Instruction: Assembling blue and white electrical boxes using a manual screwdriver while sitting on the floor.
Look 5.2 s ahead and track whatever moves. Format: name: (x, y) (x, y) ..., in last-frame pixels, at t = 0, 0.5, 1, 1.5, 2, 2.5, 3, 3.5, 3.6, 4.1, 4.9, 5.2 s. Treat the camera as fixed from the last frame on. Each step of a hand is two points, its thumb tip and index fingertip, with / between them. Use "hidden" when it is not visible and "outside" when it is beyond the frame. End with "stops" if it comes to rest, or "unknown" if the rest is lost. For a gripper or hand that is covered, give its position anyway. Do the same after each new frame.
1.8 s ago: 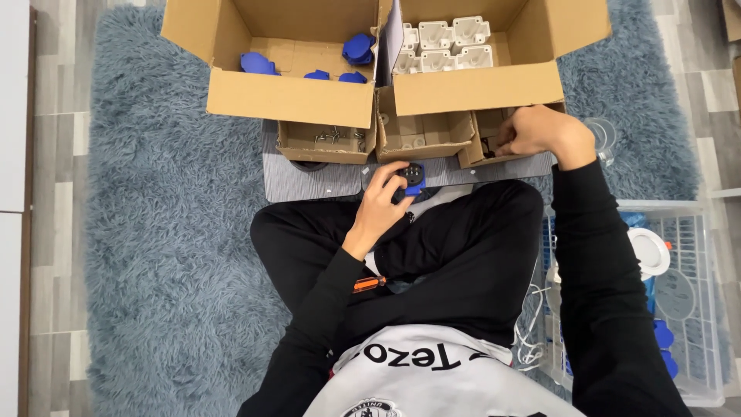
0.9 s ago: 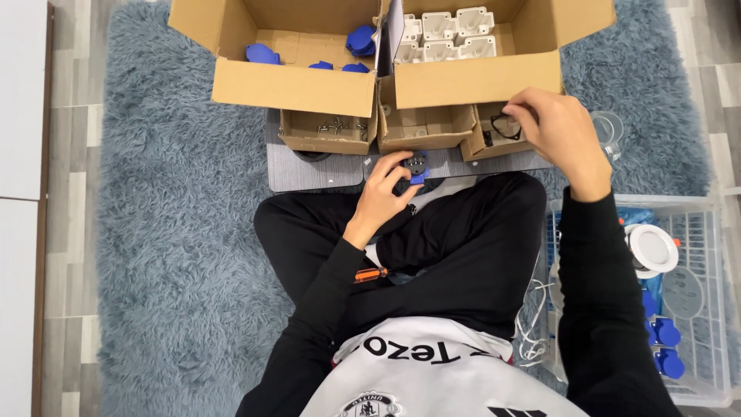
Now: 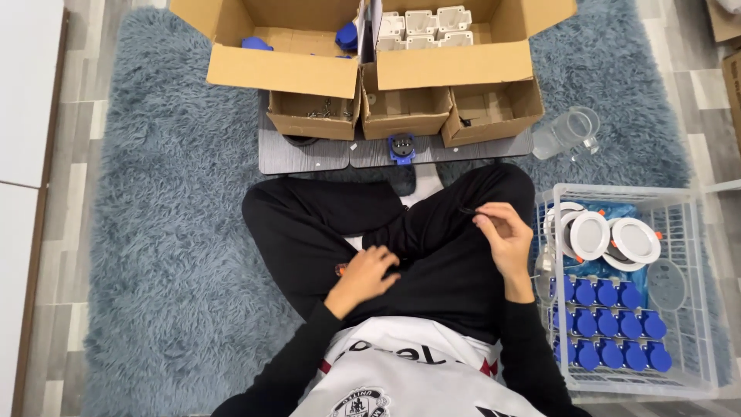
black rubber gasket: (469, 212) (465, 222) (458, 254) (466, 240) (463, 231) (419, 196) (407, 164) (407, 167) stops
orange-handled screwdriver: (342, 270) (338, 307) (421, 330) (430, 341) (396, 311) stops
left hand: (395, 275)/(394, 265) (376, 292)/(383, 278) (410, 337)/(412, 334) (426, 345)/(429, 341) (415, 265)/(417, 254) (407, 192)/(411, 193) (396, 163)/(401, 164) (397, 167)/(401, 167) (397, 167)/(401, 167) (398, 169)/(401, 167) stops
right hand: (478, 216)/(480, 209) (481, 231)/(483, 224) (478, 260)/(483, 254) (484, 247)/(489, 239) (472, 232)/(476, 228) (431, 194)/(429, 191) (422, 160)/(418, 159) stops

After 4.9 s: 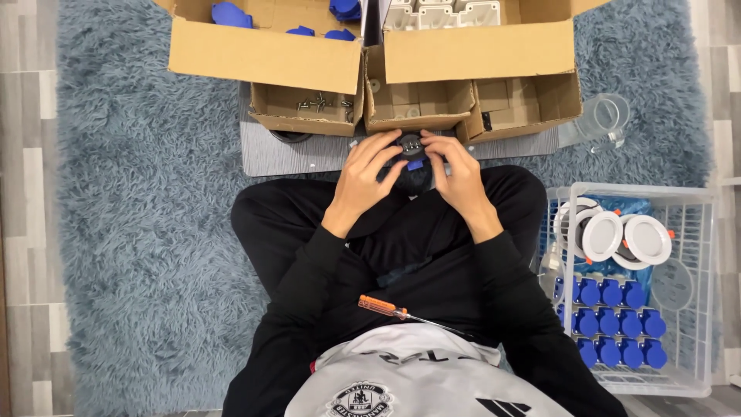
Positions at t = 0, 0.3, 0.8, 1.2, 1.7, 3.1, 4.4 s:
blue socket with black terminal back: (412, 149) (411, 149) (411, 150) (412, 149) (412, 147) (393, 246) (411, 254)
black rubber gasket: (412, 156) (411, 156) (411, 155) (411, 157) (411, 156) (394, 247) (408, 259)
left hand: (405, 157)/(402, 146) (405, 159)/(402, 149) (404, 157)/(404, 153) (397, 156)/(403, 156) (413, 170)/(401, 157) (399, 251)/(389, 230) (395, 243)/(406, 233)
right hand: (428, 147)/(425, 147) (427, 149)/(422, 149) (426, 151)/(420, 152) (425, 154)/(421, 155) (426, 157)/(422, 158) (406, 226)/(404, 221) (419, 233)/(418, 227)

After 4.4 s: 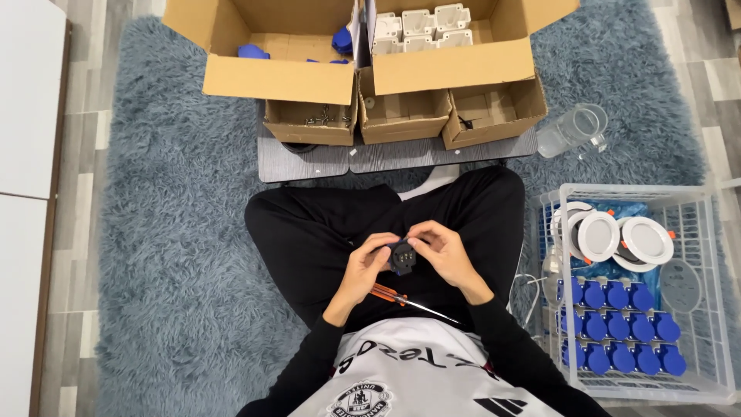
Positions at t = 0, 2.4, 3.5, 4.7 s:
blue socket with black terminal back: (402, 256) (357, 227) (378, 246) (391, 281)
black rubber gasket: (402, 265) (359, 239) hidden hidden
white plastic socket housing: (452, 17) hidden (408, 240) (391, 258)
left hand: (388, 248)/(399, 240) (367, 255)/(350, 206) (391, 263)/(376, 228) (399, 285)/(391, 251)

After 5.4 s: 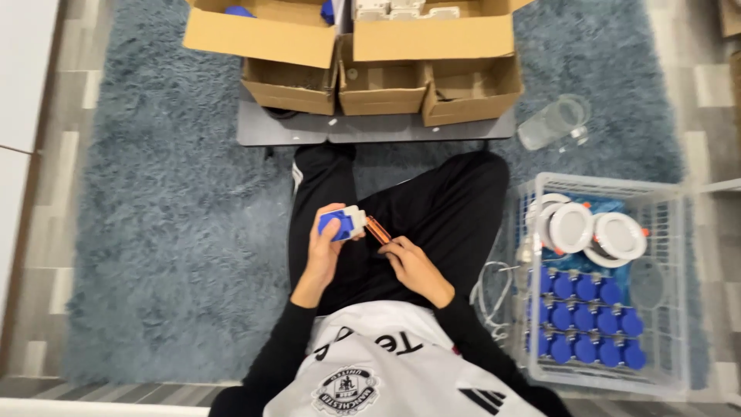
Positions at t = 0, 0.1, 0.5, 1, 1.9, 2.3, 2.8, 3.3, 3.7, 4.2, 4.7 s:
blue socket with black terminal back: (335, 226) (333, 224) (342, 219) (331, 190) (314, 166) (317, 161) (317, 156) (324, 155) (328, 182) (343, 206) (361, 209)
white plastic socket housing: (353, 221) (353, 218) (363, 212) (347, 182) (328, 151) (328, 148) (329, 144) (338, 146) (328, 168) (347, 192) (370, 195)
orange-handled screwdriver: (380, 233) (395, 230) (588, 228) (531, 237) (468, 241) stops
small grey lap table: (376, 129) (376, 129) (376, 129) (376, 129) (376, 129) (367, 136) (367, 139) (379, 138) (353, 113) stops
left hand: (336, 221)/(342, 206) (334, 218)/(341, 204) (345, 211)/(351, 197) (322, 175)/(341, 171) (325, 154)/(321, 147) (337, 159)/(324, 142) (337, 151)/(324, 139) (341, 147)/(329, 141) (354, 186)/(327, 167) (362, 209)/(350, 191) (374, 211)/(368, 191)
right hand: (391, 257)/(382, 255) (404, 255)/(393, 251) (555, 241)/(598, 225) (524, 234)/(531, 229) (512, 126)/(518, 128) (511, 119)/(508, 126) (505, 129)/(497, 137) (509, 129)/(506, 128) (462, 83)/(460, 69) (348, 79)/(364, 93) (349, 74)/(375, 87)

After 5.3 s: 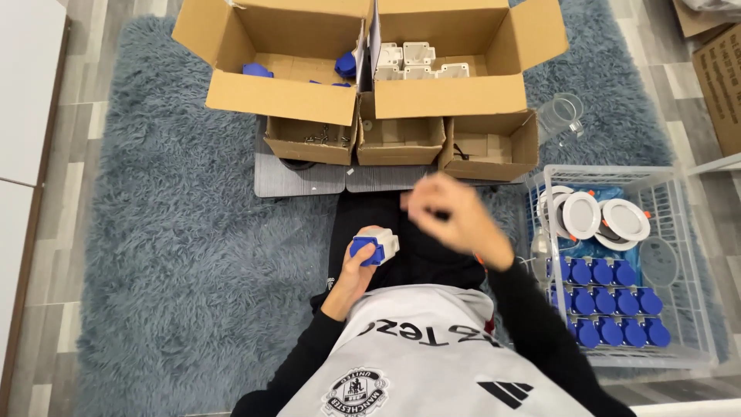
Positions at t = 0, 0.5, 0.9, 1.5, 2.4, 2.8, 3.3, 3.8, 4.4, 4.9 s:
blue socket with black terminal back: (366, 250) (376, 258) (377, 257) (385, 256) (417, 274) (396, 238) (396, 191) (397, 186) stops
white plastic socket housing: (383, 242) (388, 245) (388, 244) (387, 237) (417, 254) (408, 233) (391, 205) (394, 202) stops
orange-handled screwdriver: (479, 259) (479, 259) (479, 259) (479, 259) (479, 259) (483, 259) (485, 258) (489, 260) (488, 190) (485, 176)
small white round plug: hidden (409, 251) (408, 249) (408, 246) (417, 240) (420, 237) hidden hidden hidden hidden
left hand: (375, 242)/(378, 229) (388, 252)/(388, 233) (392, 254)/(386, 232) (405, 259)/(389, 232) (432, 278)/(419, 240) (415, 242)/(398, 211) (411, 214)/(389, 180) (415, 211)/(391, 174) (414, 207)/(393, 170) (371, 187)/(348, 168)
right hand: (411, 213)/(408, 205) (403, 258)/(406, 243) (410, 256)/(407, 245) (412, 252)/(410, 247) (434, 230)/(418, 254) (465, 236)/(463, 256) (496, 286)/(498, 267) (488, 274)/(498, 260) (475, 198)/(484, 202) (476, 188)/(482, 195)

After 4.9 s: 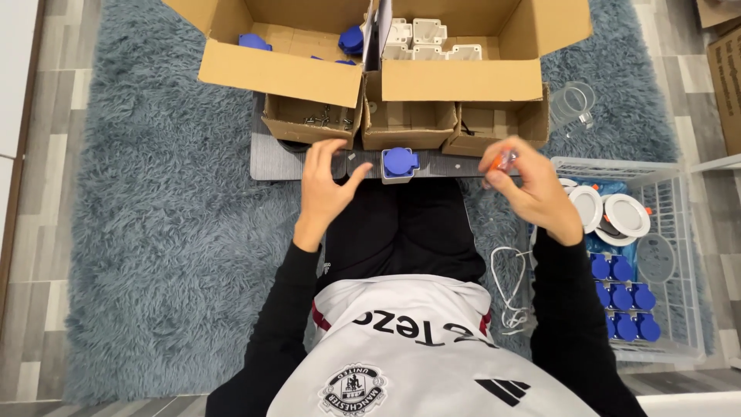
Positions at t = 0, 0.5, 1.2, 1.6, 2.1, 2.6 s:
orange-handled screwdriver: (501, 163) (426, 130) (385, 109) (428, 104) (445, 105) (481, 125)
small metal screws: hidden hidden hidden (318, 114) (328, 110) (342, 124)
left hand: (371, 165)/(346, 143) (371, 159)/(348, 145) (328, 146)/(316, 134) (326, 119)/(320, 101) (327, 108)/(332, 102) (332, 131)/(329, 123)
right hand: (485, 172)/(491, 180) (434, 137)/(462, 111) (387, 114)/(398, 93) (454, 98)/(474, 75) (473, 100)/(493, 78) (515, 126)/(537, 106)

